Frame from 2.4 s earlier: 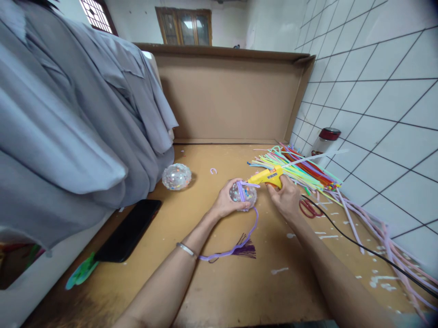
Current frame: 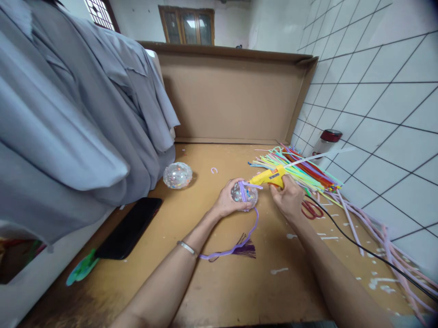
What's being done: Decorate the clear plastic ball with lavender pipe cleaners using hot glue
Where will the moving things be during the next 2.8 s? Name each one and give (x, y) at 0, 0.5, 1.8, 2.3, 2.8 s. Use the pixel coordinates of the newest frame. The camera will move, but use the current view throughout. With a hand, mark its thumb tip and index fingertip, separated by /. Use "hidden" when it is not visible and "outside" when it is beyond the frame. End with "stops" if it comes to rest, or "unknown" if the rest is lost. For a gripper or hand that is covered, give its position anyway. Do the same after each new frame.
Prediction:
yellow hot glue gun: (272, 176) (271, 176) (277, 176) (279, 187) (288, 193)
right hand: (273, 185)/(275, 184) (270, 184)/(274, 185) (273, 182)/(279, 183) (277, 191)/(286, 188) (256, 185)/(260, 172)

